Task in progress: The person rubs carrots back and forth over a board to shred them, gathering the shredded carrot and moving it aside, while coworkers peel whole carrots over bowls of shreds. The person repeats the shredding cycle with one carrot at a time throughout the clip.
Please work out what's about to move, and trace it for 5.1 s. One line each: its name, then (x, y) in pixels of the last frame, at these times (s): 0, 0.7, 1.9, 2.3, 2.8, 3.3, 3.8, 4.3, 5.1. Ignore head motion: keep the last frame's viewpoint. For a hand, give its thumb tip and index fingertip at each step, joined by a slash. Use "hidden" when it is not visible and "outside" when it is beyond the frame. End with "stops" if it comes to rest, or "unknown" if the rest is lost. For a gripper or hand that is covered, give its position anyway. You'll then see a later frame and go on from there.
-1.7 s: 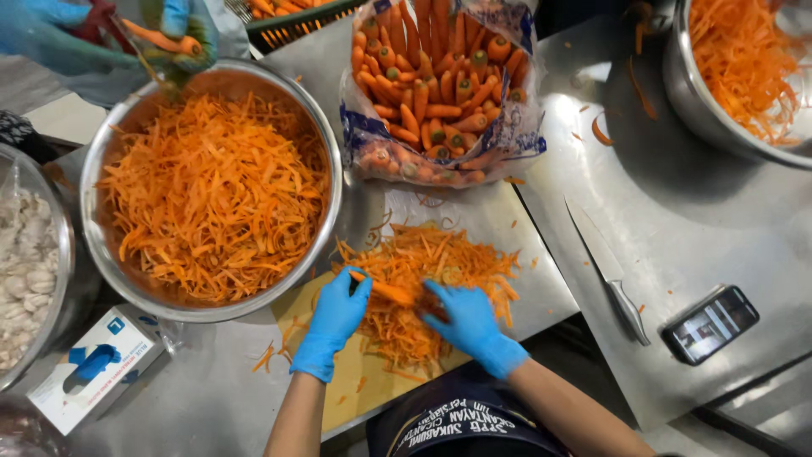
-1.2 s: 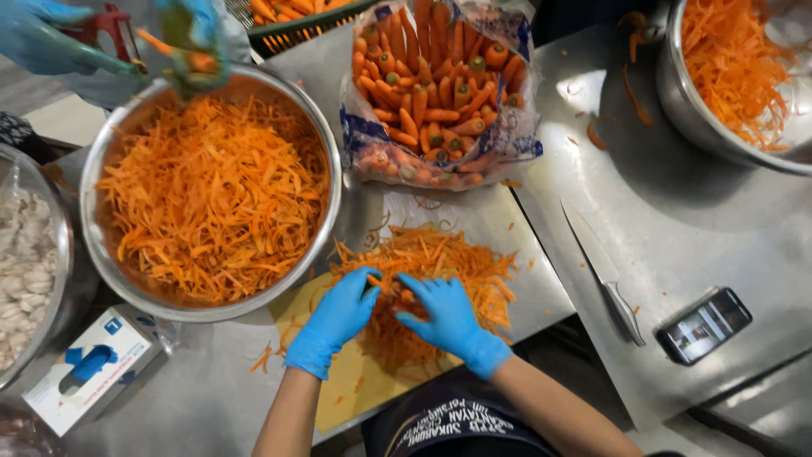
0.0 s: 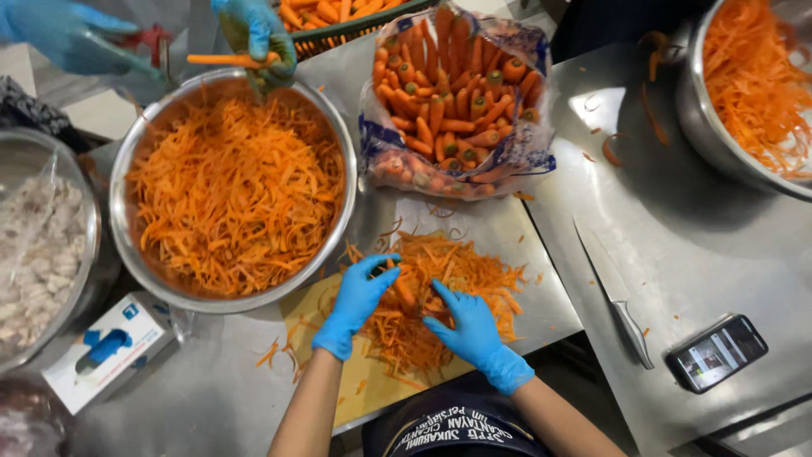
orange carrot: (401, 288) (393, 295) (386, 294) (388, 298) (388, 302) (410, 216) outside hidden hidden
red vegetable peeler: (433, 306) (434, 317) (402, 308) (421, 313) (425, 308) (437, 310) hidden hidden (435, 301)
left hand: (399, 266)/(399, 258) (384, 287)/(380, 272) (374, 289)/(370, 273) (371, 292)/(372, 275) (366, 295)/(368, 273) (375, 181)/(382, 173) (404, 44)/(399, 36) (412, 37)/(387, 33) (353, 137)/(342, 126)
right hand: (424, 321)/(432, 279) (417, 328)/(425, 289) (407, 327)/(415, 289) (411, 328)/(415, 290) (417, 326)/(419, 288) (417, 307)/(417, 275) (404, 287)/(407, 254) (413, 293)/(415, 255) (412, 313)/(413, 273)

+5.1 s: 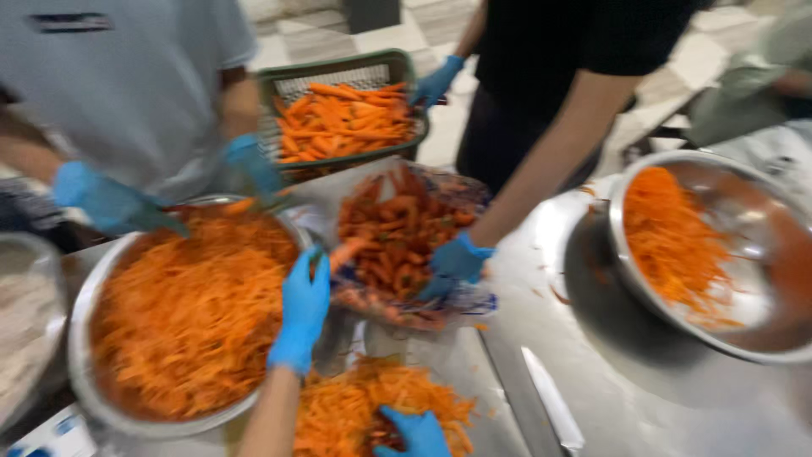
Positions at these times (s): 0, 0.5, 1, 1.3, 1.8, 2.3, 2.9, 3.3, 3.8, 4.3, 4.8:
orange carrot: (343, 254) (353, 421) (358, 420) (361, 421) (361, 426) outside outside outside outside outside outside
red vegetable peeler: (384, 433) (389, 442) (372, 440) (371, 435) (413, 422) stops
steel kitchen knife: (565, 425) (565, 425) (565, 425) (565, 425) (565, 425) (579, 420) outside outside outside outside (524, 452)
left hand: (324, 259)/(316, 247) (337, 416)/(328, 388) (341, 405)/(338, 389) (356, 423)/(366, 406) (349, 438)/(349, 407) outside/(347, 436) outside outside outside outside outside
right hand: (364, 442)/(369, 395) (381, 453)/(394, 402) (369, 456)/(381, 412) (372, 453)/(384, 407) (482, 408)/(491, 401) (570, 432)/(597, 410) outside outside outside outside outside/(536, 451)

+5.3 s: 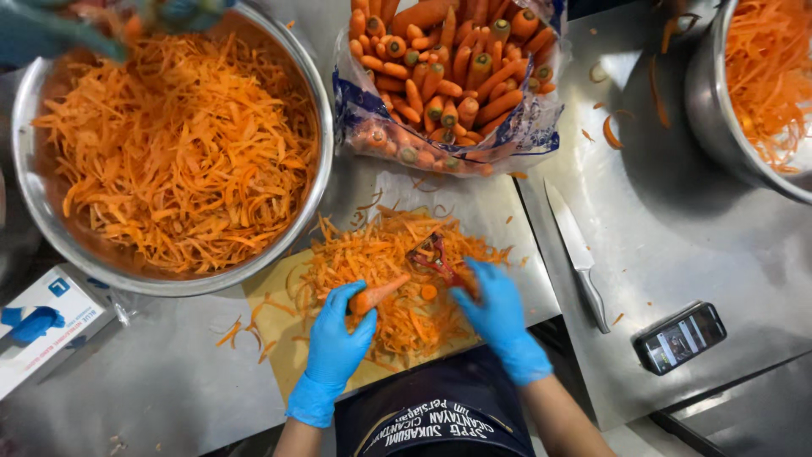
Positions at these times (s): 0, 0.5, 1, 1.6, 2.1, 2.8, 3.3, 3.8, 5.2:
orange carrot: (378, 293) (367, 258) (375, 259) (368, 248) (371, 256) (366, 259) (365, 259) (363, 256) (365, 271)
red vegetable peeler: (443, 267) (395, 287) (411, 290) (427, 294) (412, 284) (408, 286) (395, 282) (388, 270) (411, 286)
left hand: (372, 309)/(359, 283) (369, 266)/(366, 238) (361, 256)/(359, 237) (355, 232)/(347, 214) (361, 245)/(357, 226) (351, 259)/(354, 237) (344, 265)/(352, 237) (351, 267)/(355, 244) (334, 277)/(345, 249)
right hand: (457, 293)/(469, 261) (406, 299)/(406, 266) (418, 299)/(419, 269) (434, 302)/(434, 272) (408, 290)/(408, 259) (403, 293)/(403, 261) (402, 292)/(401, 262) (399, 280)/(401, 250) (409, 291)/(402, 264)

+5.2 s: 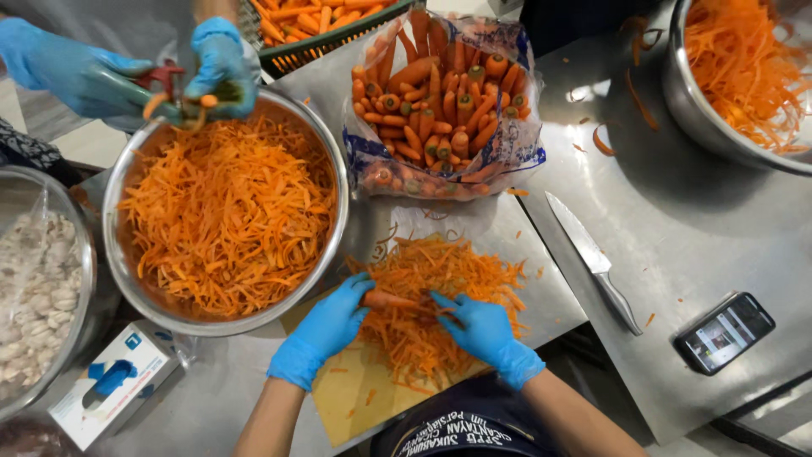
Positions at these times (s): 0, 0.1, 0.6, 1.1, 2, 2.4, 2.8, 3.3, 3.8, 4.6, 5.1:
orange carrot: (392, 302) (387, 301) (400, 305) (389, 306) (383, 301) (369, 291) (360, 318) (405, 289) (396, 282) (391, 301) (396, 304)
red vegetable peeler: (434, 307) (411, 302) (440, 313) (432, 315) (412, 304) (439, 294) (454, 296) (442, 296) (428, 299) (434, 307) (438, 310)
left hand: (365, 311)/(372, 283) (365, 311)/(372, 285) (383, 314)/(384, 295) (368, 316)/(373, 292) (366, 312)/(364, 292) (336, 316)/(337, 299) (393, 311)/(398, 291) (408, 278)/(404, 275) (397, 276)/(392, 274) (376, 305)/(374, 294) (373, 321)/(376, 313)
right hand: (437, 317)/(426, 292) (427, 318)/(417, 290) (451, 323)/(445, 302) (438, 324)/(428, 296) (434, 314)/(425, 288) (450, 307)/(445, 280) (467, 309)/(465, 281) (450, 313)/(453, 279) (448, 320)/(445, 288) (442, 319)/(435, 289) (445, 319)/(432, 292)

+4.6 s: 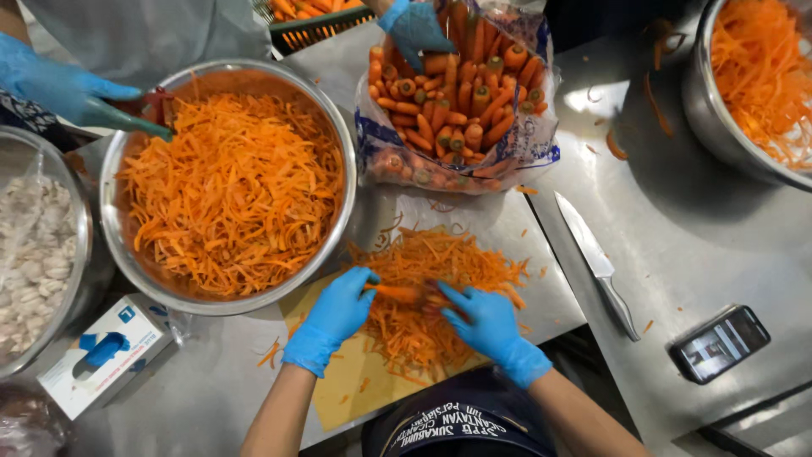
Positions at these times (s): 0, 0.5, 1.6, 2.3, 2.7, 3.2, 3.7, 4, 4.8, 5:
orange carrot: (396, 292) (400, 295) (397, 327) (403, 332) (410, 325) (417, 255) outside outside hidden hidden
orange carrot: hidden hidden hidden hidden hidden hidden hidden hidden (385, 284) (403, 300)
red vegetable peeler: (433, 300) (437, 303) (422, 308) (423, 315) (443, 285) (482, 291) (514, 285) (511, 291) (487, 299) (464, 298)
left hand: (374, 293)/(373, 283) (371, 309)/(374, 302) (397, 364)/(394, 355) (402, 381)/(406, 365) (400, 384)/(402, 362) (379, 268)/(380, 264) (396, 55)/(399, 40) (488, 106)/(495, 61) (362, 287)/(352, 275) (391, 299)/(383, 285)
right hand: (440, 312)/(435, 282) (443, 312)/(432, 285) (436, 307)/(428, 298) (437, 306)/(427, 299) (442, 284)/(437, 278) (488, 281)/(488, 274) (516, 268)/(517, 259) (509, 267)/(510, 258) (482, 305)/(491, 275) (466, 315)/(471, 277)

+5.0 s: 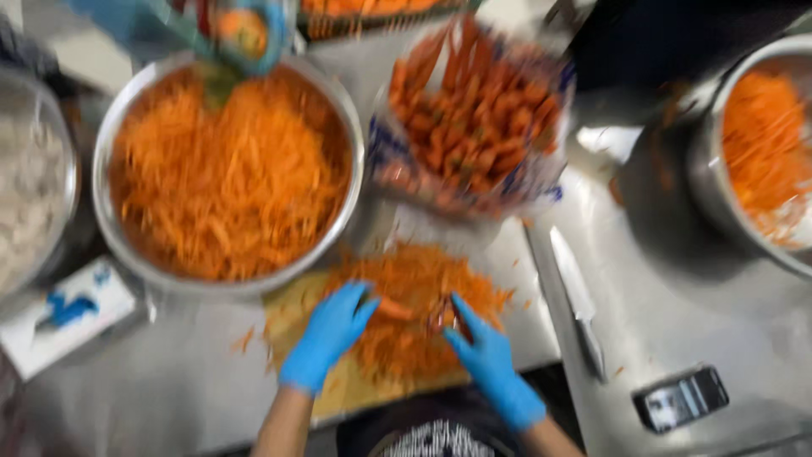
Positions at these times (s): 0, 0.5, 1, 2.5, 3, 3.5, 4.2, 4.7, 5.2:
orange carrot: (386, 307) (390, 299) (388, 294) (372, 303) (373, 308) (372, 306) (370, 307) (350, 306) (359, 314)
red vegetable peeler: (445, 315) (433, 323) (421, 315) (402, 317) (393, 316) (418, 321) (411, 314) (419, 312) (451, 311)
left hand: (374, 304)/(368, 289) (380, 284)/(377, 273) (375, 283)/(379, 270) (357, 310)/(353, 271) (352, 323)/(361, 299) (349, 318)/(356, 297) (352, 311)/(343, 299) (324, 320)/(321, 297) (394, 318)/(385, 309)
right hand: (444, 332)/(456, 295) (432, 336)/(438, 301) (415, 327)/(418, 292) (407, 332)/(410, 297) (407, 335)/(407, 299) (409, 333)/(407, 298) (408, 327)/(404, 292) (421, 323)/(419, 292) (446, 326)/(458, 291)

